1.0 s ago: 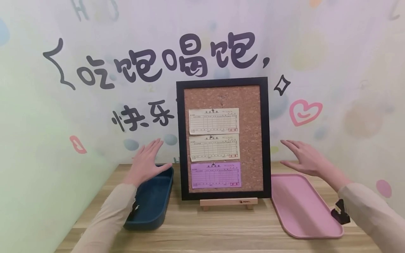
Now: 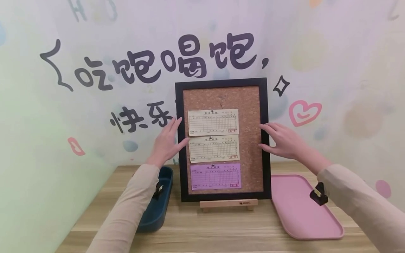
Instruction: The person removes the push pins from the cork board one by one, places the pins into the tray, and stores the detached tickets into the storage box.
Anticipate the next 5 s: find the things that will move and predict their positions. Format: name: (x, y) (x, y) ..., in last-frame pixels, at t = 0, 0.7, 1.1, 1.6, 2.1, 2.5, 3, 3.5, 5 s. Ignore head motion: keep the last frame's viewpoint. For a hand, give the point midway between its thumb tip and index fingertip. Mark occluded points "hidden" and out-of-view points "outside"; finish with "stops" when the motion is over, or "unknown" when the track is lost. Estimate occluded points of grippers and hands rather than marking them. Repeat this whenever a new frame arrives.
right hand: (258, 137) (246, 129) (236, 126) (226, 123) (221, 123) (218, 120) (215, 118) (215, 116) (212, 110)

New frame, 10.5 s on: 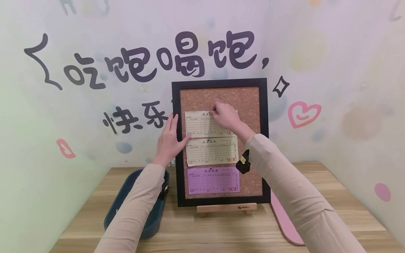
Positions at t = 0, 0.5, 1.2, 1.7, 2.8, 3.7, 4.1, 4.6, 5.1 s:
cream paper ticket: (211, 124) (211, 124) (211, 124) (211, 124) (211, 124) (212, 124) (212, 125) (209, 124) (200, 122)
small dark push pin: (211, 112) (211, 112) (216, 114) (219, 123) (218, 124) (218, 124) (218, 124) (218, 126) (223, 128)
left hand: (183, 125) (183, 125) (184, 125) (183, 125) (186, 115) (189, 117) (188, 115) (183, 116) (173, 117)
right hand: (211, 112) (211, 112) (215, 115) (218, 124) (218, 124) (218, 125) (218, 125) (218, 126) (223, 130)

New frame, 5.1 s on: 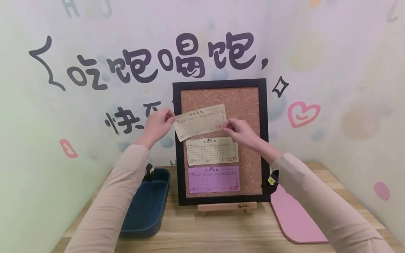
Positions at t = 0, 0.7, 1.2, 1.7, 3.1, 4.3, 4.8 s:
cream paper ticket: (201, 122) (180, 133) (165, 149) (154, 163) (145, 190) (153, 204) (152, 206)
small dark push pin: (223, 128) (238, 148) (252, 159) (265, 173) (294, 204) (292, 211) (290, 209)
left hand: (174, 117) (150, 133) (136, 150) (124, 166) (121, 202) (136, 210) (136, 215)
right hand: (223, 130) (238, 149) (251, 162) (266, 174) (294, 203) (290, 211) (290, 211)

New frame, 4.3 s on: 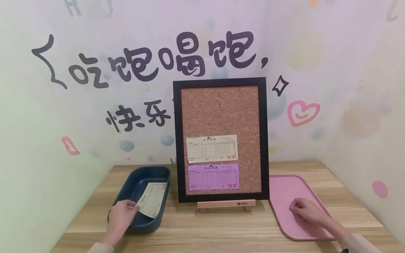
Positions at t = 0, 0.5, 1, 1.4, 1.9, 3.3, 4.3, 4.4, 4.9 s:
left hand: (136, 206) (136, 211) (137, 203) (152, 183) (165, 159) (183, 150) stops
right hand: (288, 209) (288, 208) (290, 205) (291, 189) (275, 164) (217, 141) (208, 137) stops

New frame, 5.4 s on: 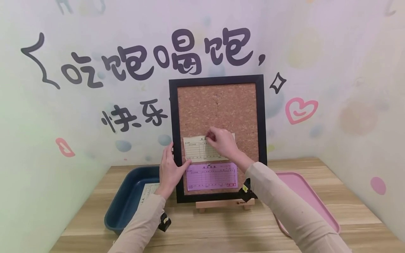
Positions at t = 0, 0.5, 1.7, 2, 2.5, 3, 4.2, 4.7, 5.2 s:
small dark push pin: (206, 137) (206, 137) (207, 137) (206, 137) (210, 138) (216, 143) (218, 146) stops
left hand: (181, 151) (181, 151) (182, 151) (182, 151) (181, 151) (181, 151) (188, 140) stops
right hand: (206, 137) (206, 137) (206, 138) (206, 138) (209, 140) (217, 144) (218, 147) unknown

